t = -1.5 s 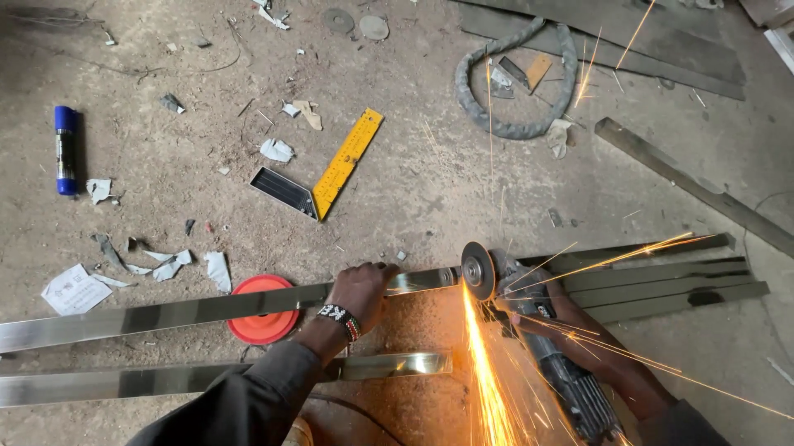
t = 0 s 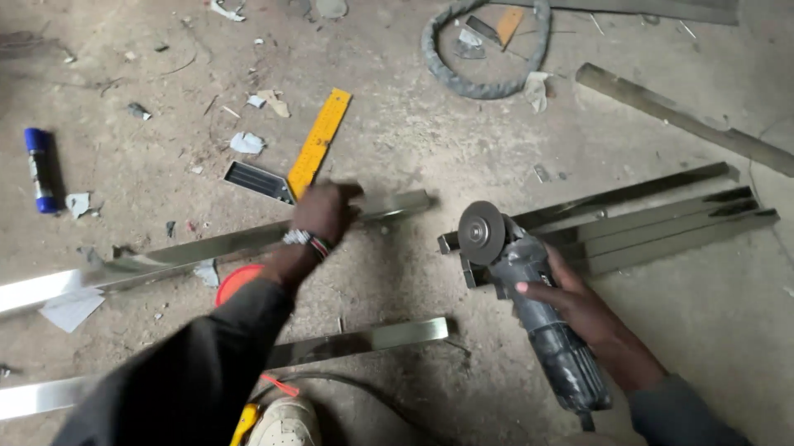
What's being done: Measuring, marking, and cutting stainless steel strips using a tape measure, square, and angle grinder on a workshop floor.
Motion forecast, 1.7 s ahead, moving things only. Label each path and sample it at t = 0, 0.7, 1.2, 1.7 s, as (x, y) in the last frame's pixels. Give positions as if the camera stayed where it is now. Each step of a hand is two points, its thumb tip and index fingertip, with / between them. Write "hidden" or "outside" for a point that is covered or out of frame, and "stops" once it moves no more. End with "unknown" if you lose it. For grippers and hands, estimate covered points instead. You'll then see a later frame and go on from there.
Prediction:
angle grinder: (536, 310) (512, 248) (516, 257) (510, 257)
long stainless steel strip: (217, 248) (257, 267) stops
left hand: (349, 210)/(354, 202) (462, 339)/(480, 279) (471, 348)/(502, 299) (462, 346)/(502, 297)
right hand: (513, 285)/(530, 239) (513, 227)/(512, 216) (518, 234)/(515, 220) (512, 234)/(505, 224)

